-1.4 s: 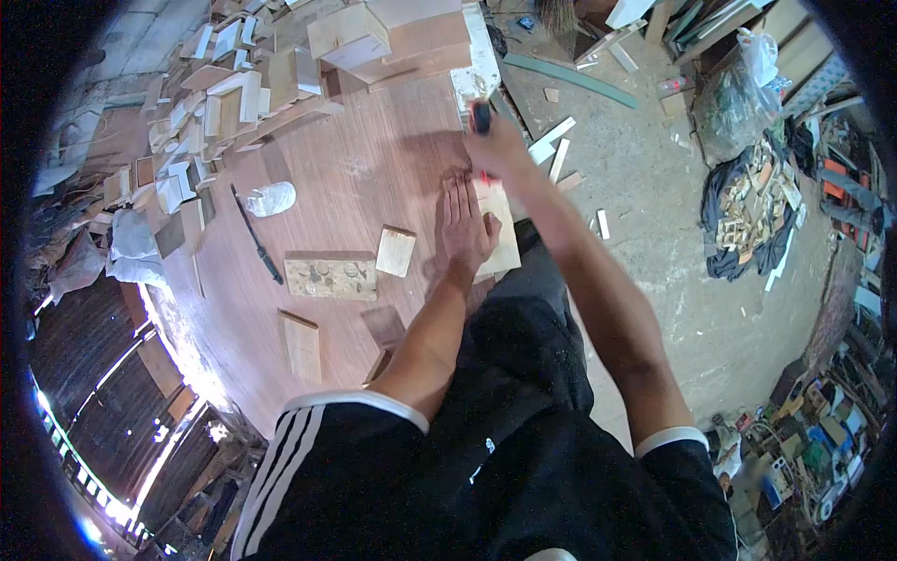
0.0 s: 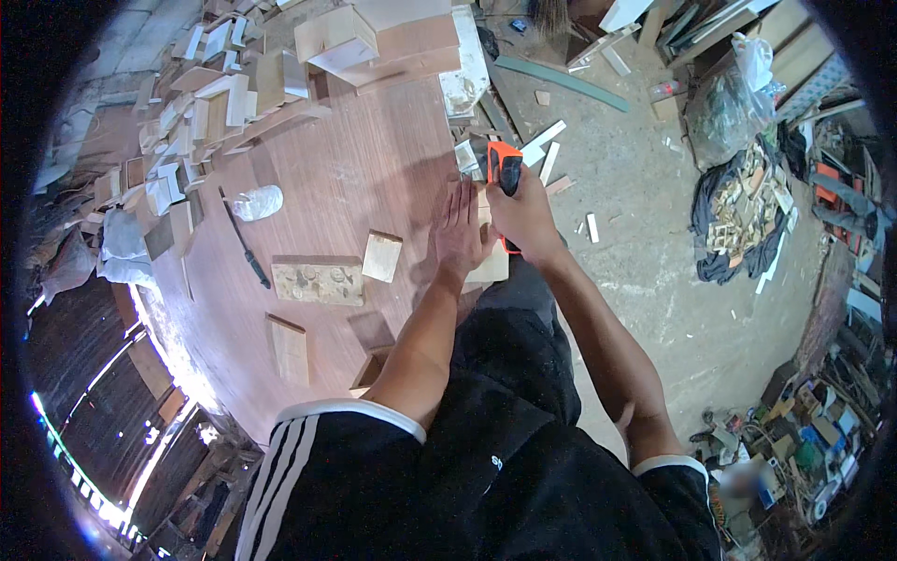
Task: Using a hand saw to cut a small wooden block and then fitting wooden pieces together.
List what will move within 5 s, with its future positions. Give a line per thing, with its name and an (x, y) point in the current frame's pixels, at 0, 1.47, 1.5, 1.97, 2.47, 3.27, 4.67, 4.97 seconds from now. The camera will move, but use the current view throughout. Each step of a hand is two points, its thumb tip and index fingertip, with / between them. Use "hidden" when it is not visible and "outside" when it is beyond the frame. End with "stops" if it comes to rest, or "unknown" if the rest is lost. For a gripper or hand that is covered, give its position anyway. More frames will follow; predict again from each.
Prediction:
hand saw with orange and black handle: (502, 163) (475, 150) (469, 151) (472, 151) (487, 169) (466, 152) (473, 169) (474, 162)
pale wooden board with pencil lines: (484, 238) (475, 239) (472, 239) (473, 238) (466, 237) stops
left hand: (489, 227)/(470, 184) (455, 150)/(435, 129) stops
right hand: (493, 181)/(495, 180) (466, 183)/(471, 180) (462, 182)/(467, 177) (460, 188)/(467, 179) (487, 197)/(497, 185) (456, 180)/(464, 170) (463, 216)/(466, 206) (473, 194)/(475, 188)

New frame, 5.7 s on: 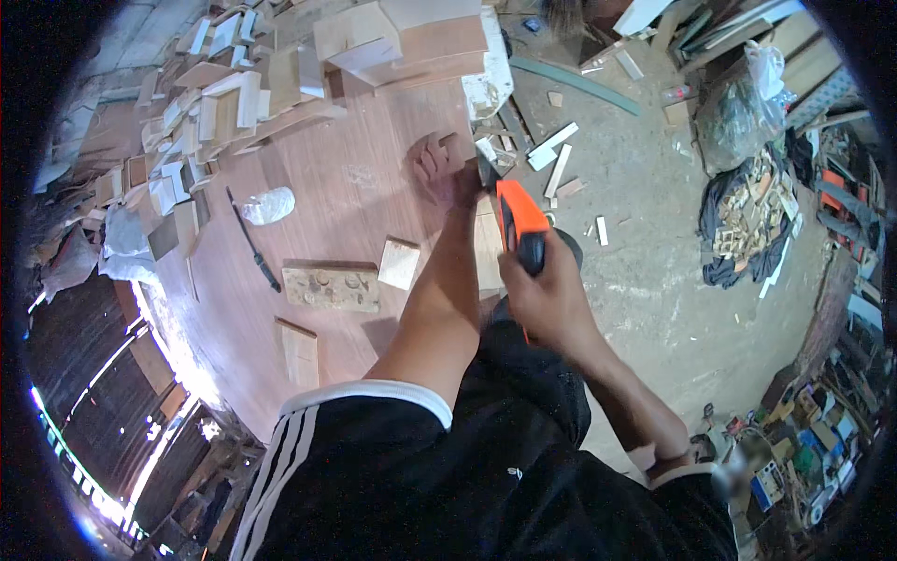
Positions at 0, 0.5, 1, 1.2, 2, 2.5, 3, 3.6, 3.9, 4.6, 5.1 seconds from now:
hand saw with orange and black handle: (514, 206) (507, 173) (517, 181) (500, 147) (475, 147) (485, 151) (486, 151) (489, 140) (520, 180) (566, 217) (569, 248)
pale wooden board with pencil lines: (485, 244) (489, 247) (486, 243) (488, 241) (479, 246) (485, 246) (487, 244) (473, 234) (476, 242) (509, 248) (513, 273)
left hand: (468, 155)/(450, 134) (475, 149)/(454, 132) (468, 154)/(446, 135) (476, 166)/(444, 137) (458, 157)/(436, 137) (464, 159)/(448, 138) (467, 157)/(452, 137) (456, 147)/(441, 128) (472, 198)/(455, 188) (494, 265)/(484, 244) (494, 291)/(492, 277)
right hand: (509, 259)/(513, 242) (497, 213)/(499, 206) (506, 215)/(509, 206) (493, 179)/(490, 176) (473, 162)/(473, 153) (477, 174)/(475, 166) (478, 174)/(479, 170) (474, 158)/(479, 157) (536, 180)/(549, 177) (596, 227)/(604, 240) (599, 262)/(606, 279)

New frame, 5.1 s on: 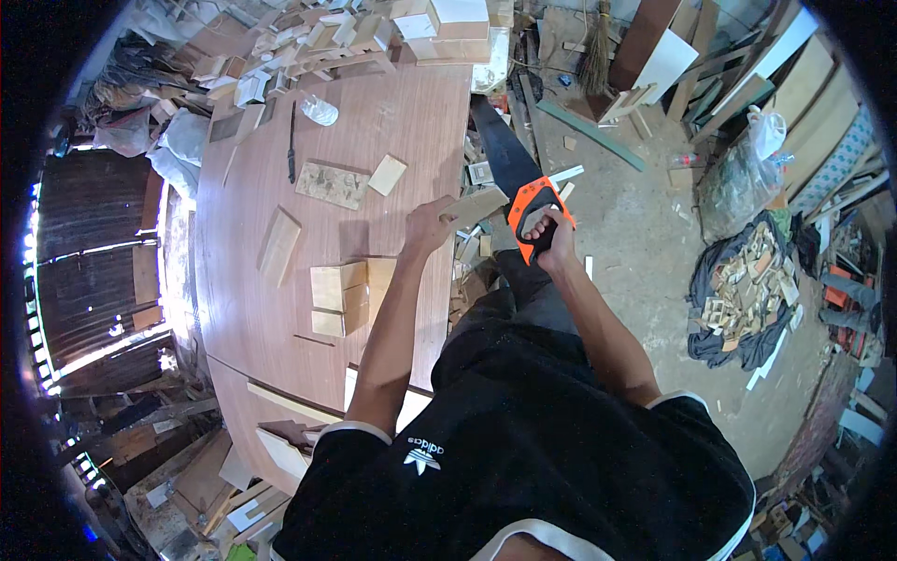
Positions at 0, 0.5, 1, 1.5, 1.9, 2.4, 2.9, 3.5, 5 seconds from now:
hand saw with orange and black handle: (520, 182) (527, 228) (544, 190) (546, 191) (579, 188) (563, 221) (557, 208) (509, 175) (504, 178)
pale wooden board with pencil lines: (474, 208) (483, 250) (493, 225) (483, 228) (452, 216) (449, 225) (451, 186) (459, 174) (469, 177)
left hand: (454, 217)/(455, 206) (473, 250)/(474, 241) (477, 226)/(475, 212) (460, 229)/(462, 213) (429, 233)/(434, 217) (430, 226)/(419, 219) (440, 188)/(427, 189) (446, 173)/(430, 178) (467, 114)/(463, 104)
right hand: (547, 204)/(552, 222) (557, 201)/(564, 214) (574, 176)/(582, 195) (588, 166)/(597, 186) (595, 180)/(609, 200) (570, 218)/(582, 235) (558, 212)/(566, 227) (500, 188)/(505, 199) (489, 191)/(501, 185)

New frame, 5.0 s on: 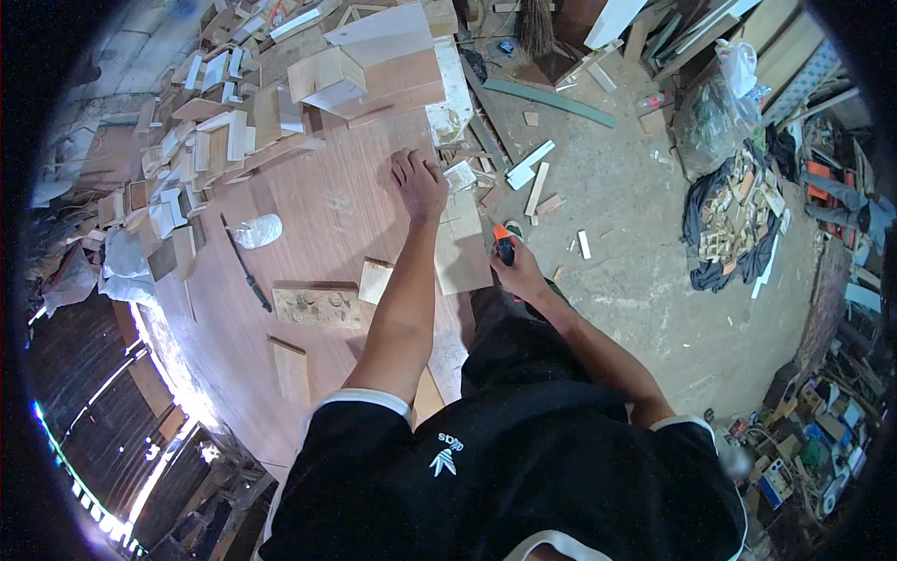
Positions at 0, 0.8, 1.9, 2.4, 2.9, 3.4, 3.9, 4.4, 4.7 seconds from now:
hand saw with orange and black handle: (499, 234) (485, 240) (472, 264) (463, 268) (456, 249) (464, 224) (459, 215) (459, 237) (458, 222)
right hand: (489, 258)/(498, 242) (487, 312)/(491, 295) (476, 346)/(478, 324) (455, 344)/(463, 325) (450, 307)/(454, 292) (455, 286)/(460, 281) (452, 276)/(457, 274) (453, 298)/(458, 296) (451, 288)/(455, 282)

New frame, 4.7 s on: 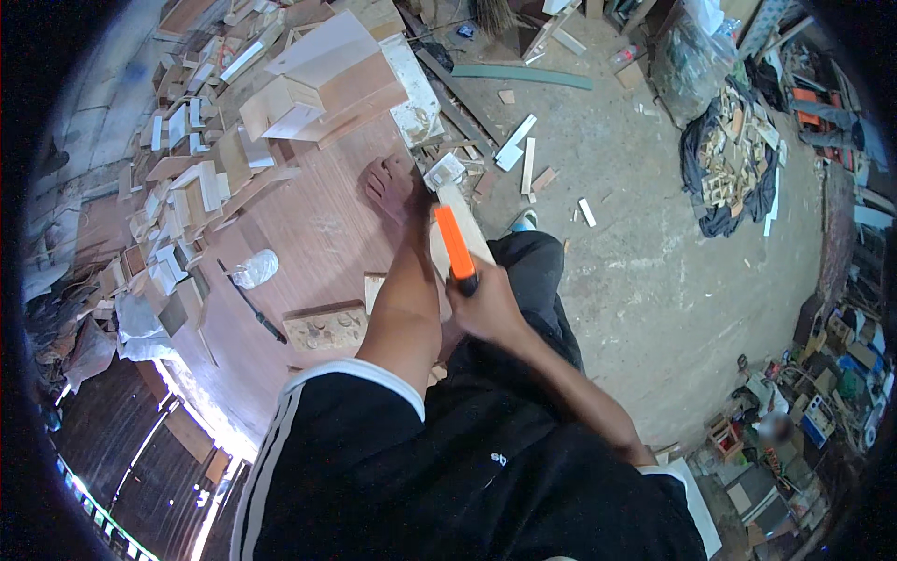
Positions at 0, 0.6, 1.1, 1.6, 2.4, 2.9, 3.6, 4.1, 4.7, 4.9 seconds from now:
hand saw with orange and black handle: (447, 220) (451, 218) (440, 203) (441, 238) (453, 234) (460, 249) (437, 198) (447, 202) (434, 207) (443, 194)
pale wooden board with pencil lines: (446, 244) (444, 243) (460, 220) (458, 237) (446, 247) (451, 248) (445, 253) (446, 249) (438, 249) (442, 241)
right hand: (453, 289)/(456, 282) (457, 282)/(460, 275) (450, 264)/(453, 260) (451, 302)/(453, 294) (461, 307)/(461, 292) (467, 344)/(474, 298) (453, 247)/(457, 240) (454, 257)/(460, 250) (444, 265)/(445, 249) (444, 254)/(444, 238)

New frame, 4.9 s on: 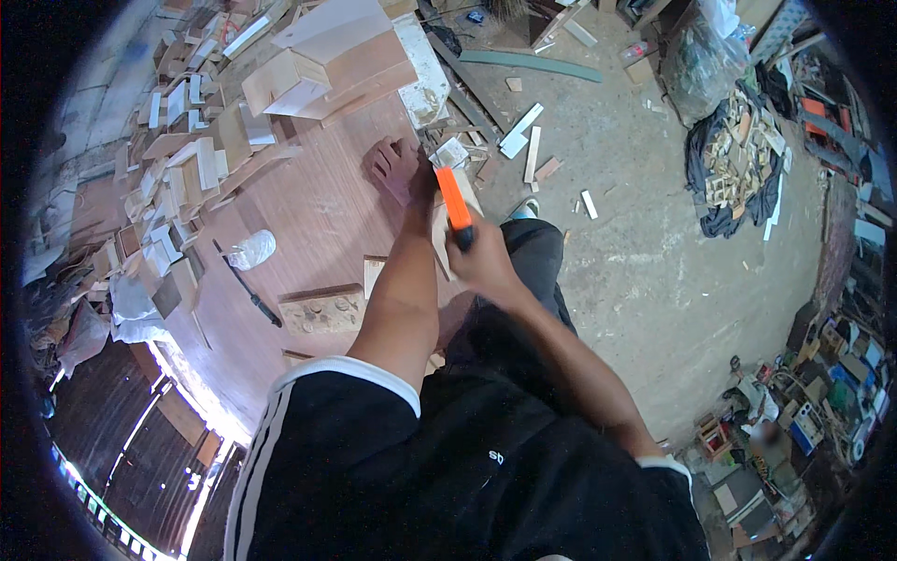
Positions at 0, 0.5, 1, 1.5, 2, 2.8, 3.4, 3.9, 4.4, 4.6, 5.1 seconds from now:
hand saw with orange and black handle: (446, 181) (440, 164) (438, 184) (453, 162) (448, 140) (434, 158) (482, 234) (456, 233) (441, 218) (439, 189) (442, 200)
pale wooden board with pencil lines: (442, 229) (451, 249) (441, 239) (456, 240) (461, 238) (450, 245) (452, 240) (445, 235) (463, 227) (457, 212) (461, 218)
left hand: (419, 154)/(408, 148) (423, 153)/(409, 147) (416, 151)/(401, 146) (414, 157)/(402, 146) (425, 161)/(405, 150) (412, 155)/(402, 151) (407, 149)/(402, 153) (408, 153)/(397, 149) (397, 149)/(395, 153) (402, 146)/(400, 149) (404, 152)/(397, 151)
right hand: (445, 242)/(446, 225) (443, 209)/(447, 203) (441, 238)/(446, 225) (452, 168)/(465, 169) (447, 164)/(452, 165) (430, 195)/(439, 186) (487, 309)/(489, 276) (459, 297)/(459, 275) (441, 287)/(442, 258) (439, 257)/(441, 230) (445, 277)/(444, 237)

